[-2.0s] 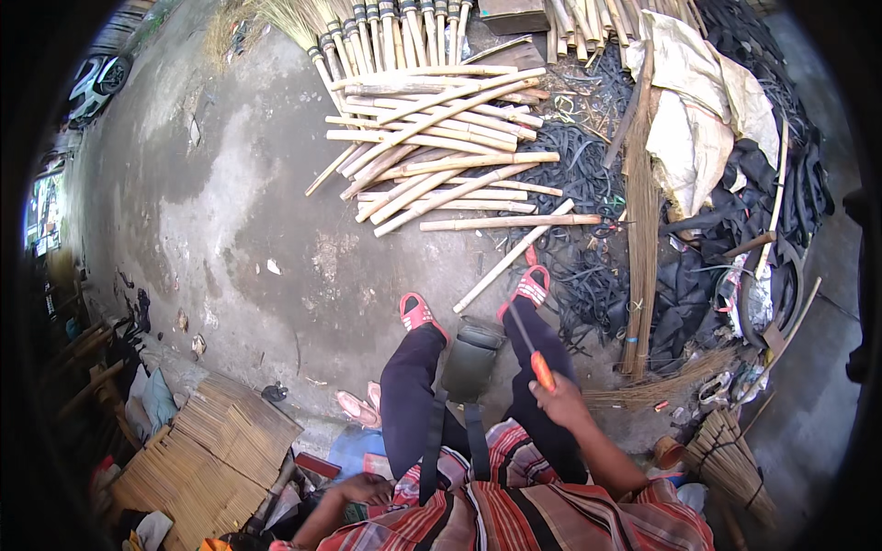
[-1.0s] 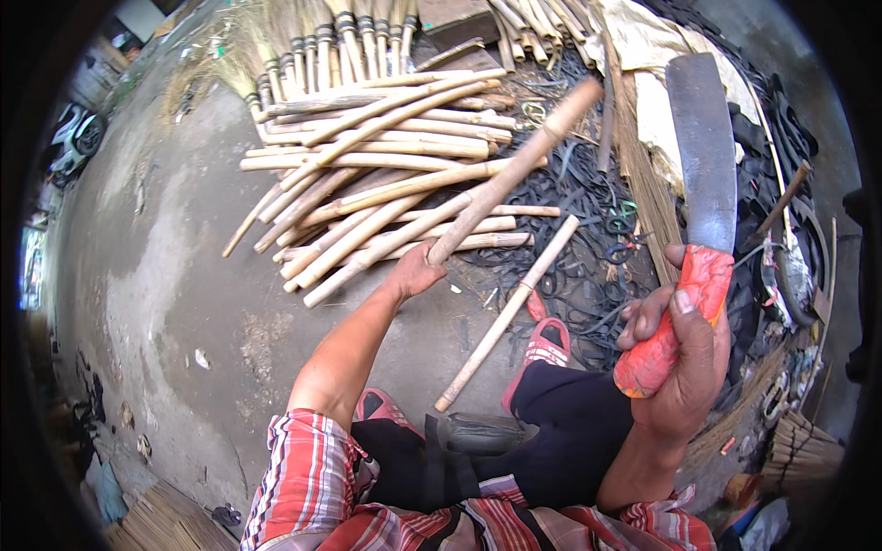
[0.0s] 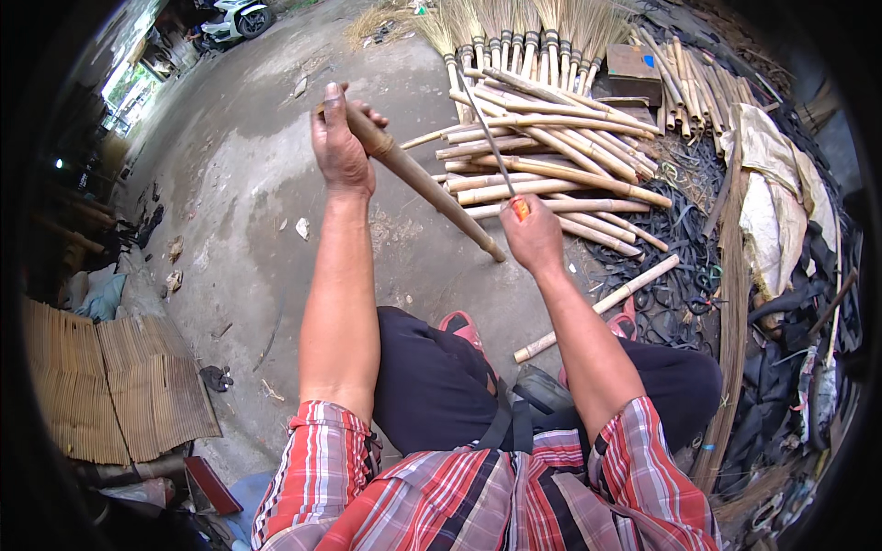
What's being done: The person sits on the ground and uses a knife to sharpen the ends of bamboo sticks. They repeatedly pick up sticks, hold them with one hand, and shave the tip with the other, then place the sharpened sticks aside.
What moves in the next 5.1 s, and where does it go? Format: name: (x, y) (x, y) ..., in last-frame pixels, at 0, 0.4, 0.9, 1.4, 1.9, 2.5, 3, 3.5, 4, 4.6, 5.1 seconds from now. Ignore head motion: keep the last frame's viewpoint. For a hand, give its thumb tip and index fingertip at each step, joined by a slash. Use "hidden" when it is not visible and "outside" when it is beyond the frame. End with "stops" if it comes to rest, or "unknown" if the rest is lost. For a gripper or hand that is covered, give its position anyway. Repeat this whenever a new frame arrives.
machete with orange handle: (502, 168) (454, 243) (489, 249) (467, 252) (487, 245) (488, 244) (498, 256) (489, 251) (478, 249) (483, 259) (472, 269)
brownish bamboo stick: (425, 186) (421, 200) (418, 221) (415, 229) (432, 218) (435, 219) (432, 224) (425, 241) (418, 242) (414, 254) (413, 259)
left hand: (327, 92)/(349, 94) (223, 209)/(261, 202) (216, 240)/(248, 238) (215, 245)/(248, 236) (212, 230)/(261, 215) (219, 224)/(268, 220) (219, 228)/(264, 221) (211, 236)/(259, 236) (207, 241)/(252, 229) (215, 244)/(252, 242) (215, 248)/(249, 238)
right hand: (507, 206)/(516, 205) (454, 289)/(465, 293) (486, 298)/(494, 301) (480, 301)/(486, 299) (481, 300)/(487, 300) (482, 301)/(488, 303) (492, 311)/(499, 314) (484, 309)/(487, 312) (472, 305)/(476, 305) (478, 307)/(484, 309) (476, 316)/(478, 315)

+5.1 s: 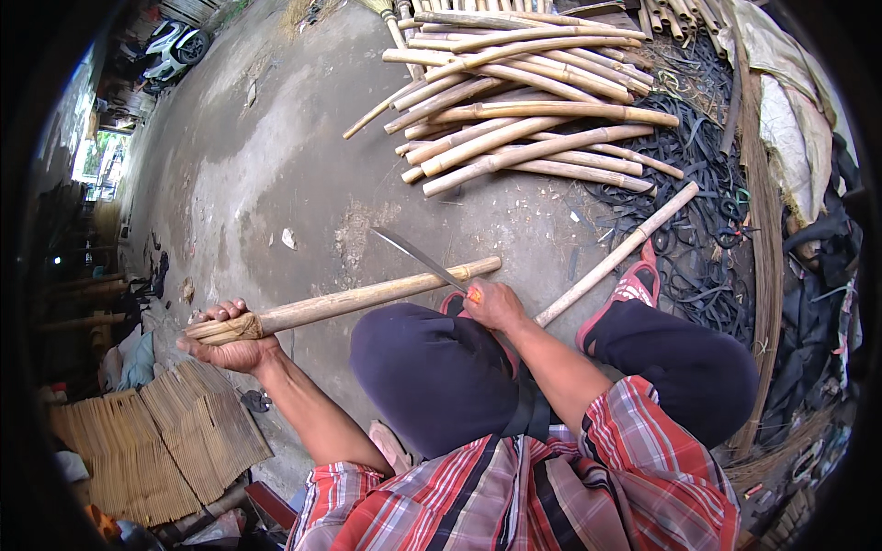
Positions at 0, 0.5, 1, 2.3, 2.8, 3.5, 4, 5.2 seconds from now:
machete with orange handle: (438, 270) (486, 263) (495, 271) (508, 275) (508, 275) (508, 275) (508, 275) (380, 230)
brownish bamboo stick: (351, 299) (348, 288) (336, 270) (335, 258) stops
pale bamboo stick: (619, 253) (619, 253) (619, 253) (619, 253) (647, 223) (513, 181) (313, 275) (283, 254)
left hand: (179, 347)/(206, 318) (179, 343)/(214, 288) (264, 277)/(273, 232) (337, 261)/(324, 263) (413, 261)/(414, 266) (389, 259)/(418, 252) (220, 321)/(227, 319) (190, 266)/(203, 262)
right hand: (472, 299)/(476, 294) (503, 293)/(510, 292) (518, 299)/(527, 294) (586, 258)/(609, 263) (621, 226)/(635, 234) (482, 174)/(476, 181) (524, 264)/(529, 235) (406, 262)/(421, 256)

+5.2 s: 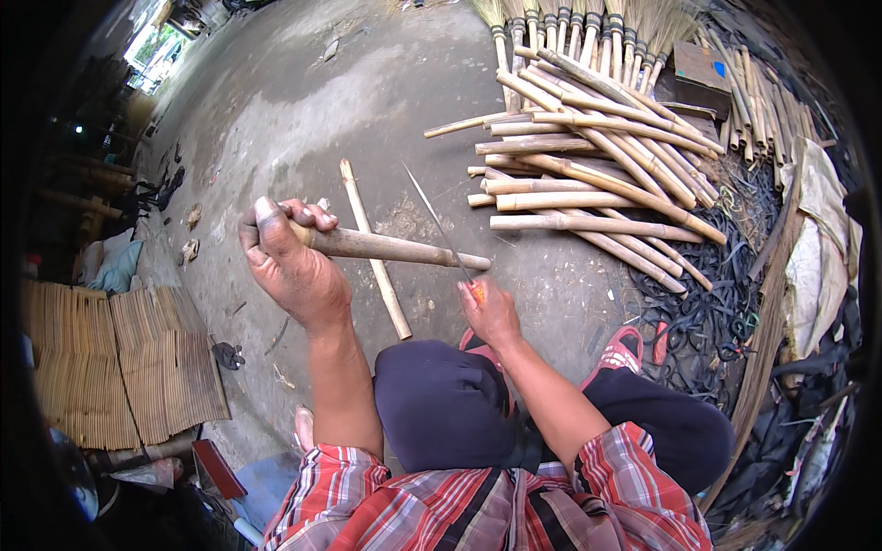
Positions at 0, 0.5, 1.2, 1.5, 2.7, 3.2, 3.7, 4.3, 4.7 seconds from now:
machete with orange handle: (452, 249) (465, 258) (487, 278) (455, 274) (458, 262) (459, 275) (423, 277) (461, 274) (415, 283)
pale bamboo stick: (379, 247) (375, 249) (378, 276) (381, 273) (377, 280) (371, 282) (378, 285) stops
left hand: (263, 214)/(278, 216) (259, 225)/(279, 228) (239, 272)/(259, 271) (228, 276)/(257, 271) (206, 297)/(248, 272) (207, 278)/(249, 263) (203, 285)/(255, 275) (203, 294)/(260, 277) (209, 279)/(256, 261)
right hand: (462, 288)/(475, 286) (467, 292)/(479, 297) (477, 306)/(486, 309) (470, 312)/(479, 312) (468, 300)/(477, 301) (466, 308)/(476, 307) (461, 312)/(471, 310) (473, 312)/(482, 313) (453, 315)/(464, 313)

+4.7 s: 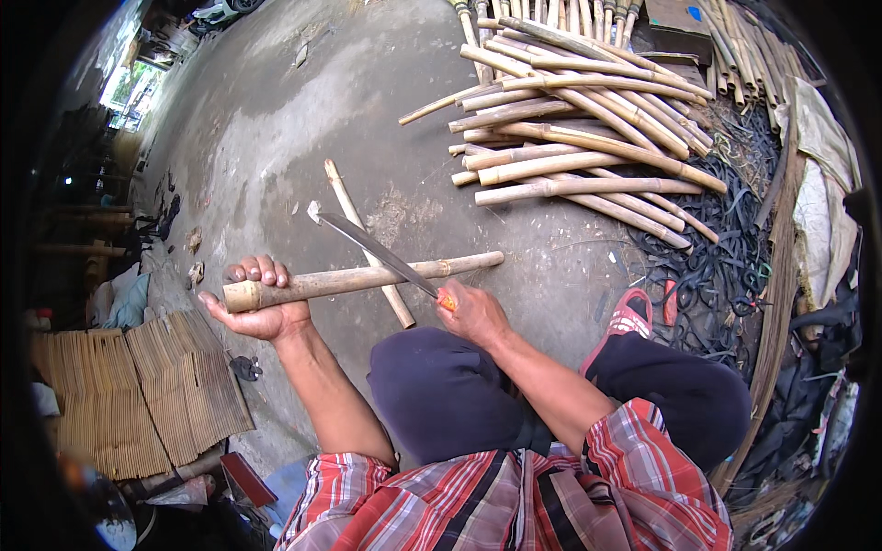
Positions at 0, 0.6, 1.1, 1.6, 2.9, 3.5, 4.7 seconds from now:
machete with orange handle: (405, 271) (438, 255) (476, 260) (518, 285) (521, 300) stops
pale bamboo stick: (365, 278) (366, 276) (360, 252) (361, 204) (358, 270) stops
left hand: (201, 299)/(239, 276) (204, 289)/(250, 269) (207, 275)/(266, 218) (414, 218)/(405, 217) (440, 429)/(447, 435) (462, 414)/(467, 418) (458, 432)/(463, 431)
right hand: (448, 298)/(459, 294) (457, 291)/(468, 288) (499, 298)/(507, 292) (532, 321)/(543, 310) (577, 299)/(568, 287) (580, 525)/(577, 517) (584, 548)/(577, 546)

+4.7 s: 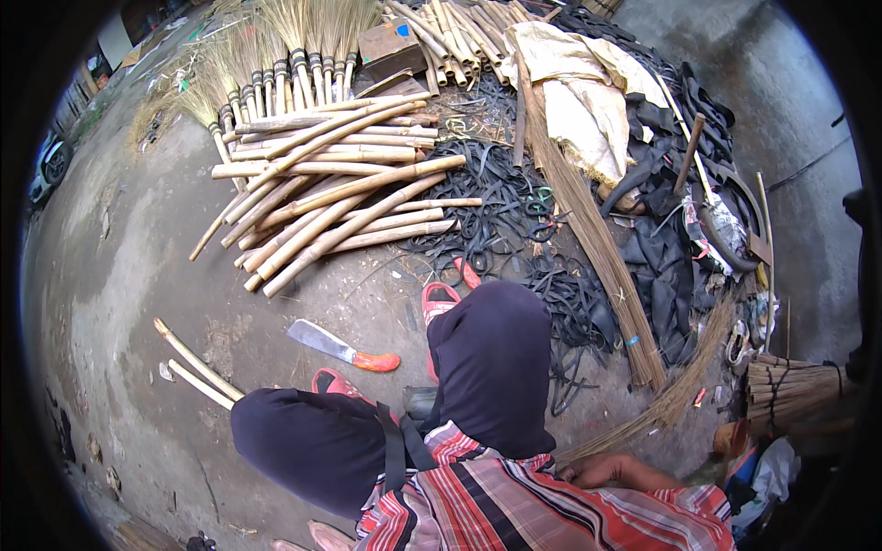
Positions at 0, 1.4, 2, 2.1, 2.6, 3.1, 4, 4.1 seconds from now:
left hand: (371, 485)/(378, 483) (380, 550)/(383, 541) (377, 546)/(377, 532) (375, 543)/(375, 527) (396, 542)/(396, 525) (389, 534)/(398, 527) (367, 494)/(378, 495) (368, 492)/(377, 493)
right hand: (562, 496)/(557, 499) (431, 483)/(453, 485) (434, 485)/(440, 490) (434, 488)/(440, 492) (499, 473)/(500, 473) (559, 472)/(555, 483) (563, 492)/(548, 498) (563, 494)/(549, 499)

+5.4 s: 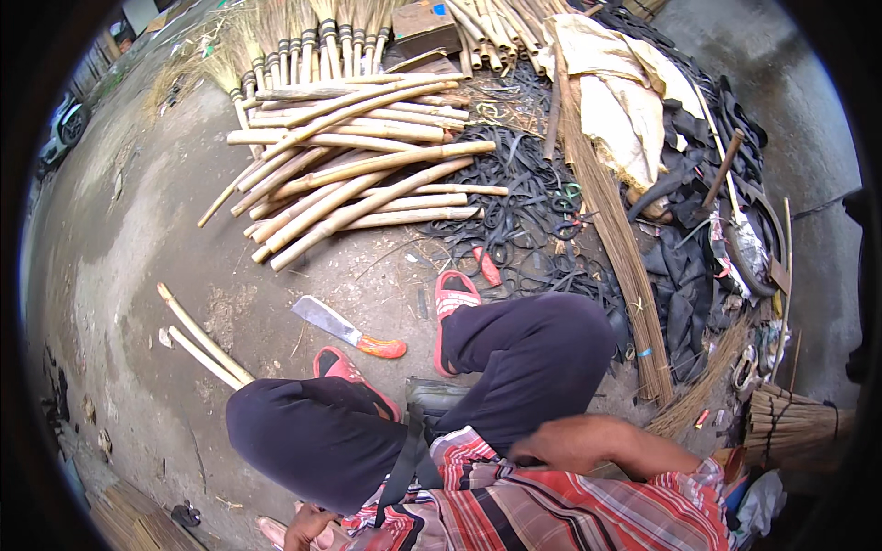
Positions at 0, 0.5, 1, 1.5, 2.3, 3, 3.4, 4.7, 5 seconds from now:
machete with orange handle: (349, 333) (349, 333) (349, 333) (349, 333) (348, 331) (353, 305) (271, 329) (282, 330) (289, 322)
curved bamboo stick: (367, 205) (367, 205) (379, 220) (403, 233) (176, 336) (177, 327) (176, 328) stops
left hand: (342, 504)/(346, 499) (264, 306)/(259, 310) (311, 295)/(301, 279) (302, 319)/(299, 312) (84, 367)/(96, 363) (79, 382)/(89, 377) (80, 382)/(94, 381) (91, 421)/(103, 400) (94, 430)/(111, 409)
right hand: (522, 478)/(519, 464) (360, 320)/(373, 304) (360, 308)/(373, 306) (364, 274)/(372, 280) (381, 358)/(380, 336) (359, 337)/(370, 333) (302, 351)/(312, 344) (316, 346)/(326, 345) (318, 349)/(328, 344)

